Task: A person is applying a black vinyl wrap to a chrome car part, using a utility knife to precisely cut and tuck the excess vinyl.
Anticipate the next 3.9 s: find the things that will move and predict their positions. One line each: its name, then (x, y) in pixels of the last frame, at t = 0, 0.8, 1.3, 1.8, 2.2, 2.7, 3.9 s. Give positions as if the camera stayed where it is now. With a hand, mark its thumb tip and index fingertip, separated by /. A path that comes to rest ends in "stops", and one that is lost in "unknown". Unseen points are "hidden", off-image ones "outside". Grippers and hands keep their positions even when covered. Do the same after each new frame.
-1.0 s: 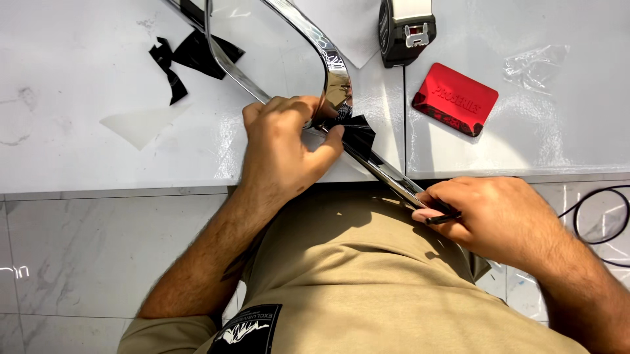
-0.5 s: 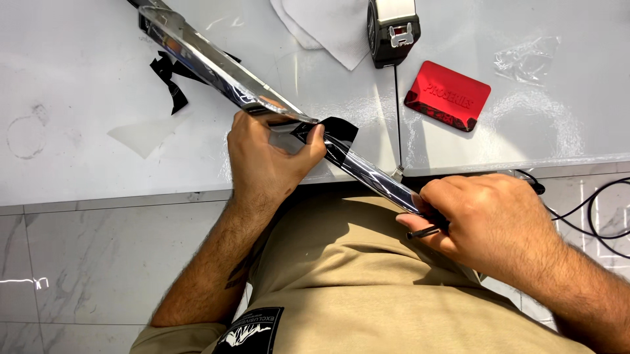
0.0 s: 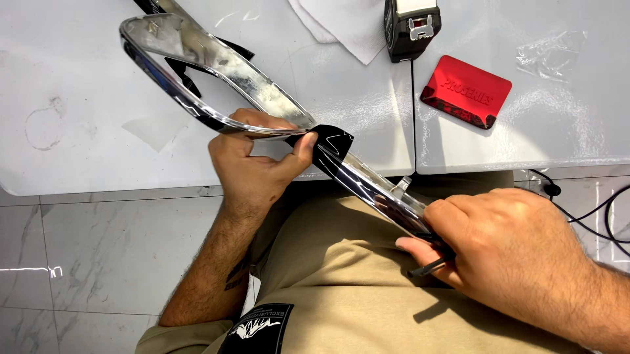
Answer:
chrome car trim piece: (310, 136) (311, 143) (318, 142) (328, 144) (328, 145) (323, 141) (320, 140)
black and red utility knife: (433, 265) (446, 250) (378, 211) (477, 181) (457, 170) (405, 182) (399, 182)
left hand: (313, 131)/(290, 128) (304, 150)/(303, 144) (318, 143)/(317, 141) (321, 151)/(319, 144) (322, 151)/(322, 144) (323, 143)/(322, 137) (322, 140)/(320, 134)
right hand: (405, 242)/(458, 244) (403, 245)/(451, 240) (354, 202)/(338, 164) (442, 158)/(412, 152) (418, 179)/(420, 161) (371, 171)/(368, 157) (368, 166)/(361, 155)

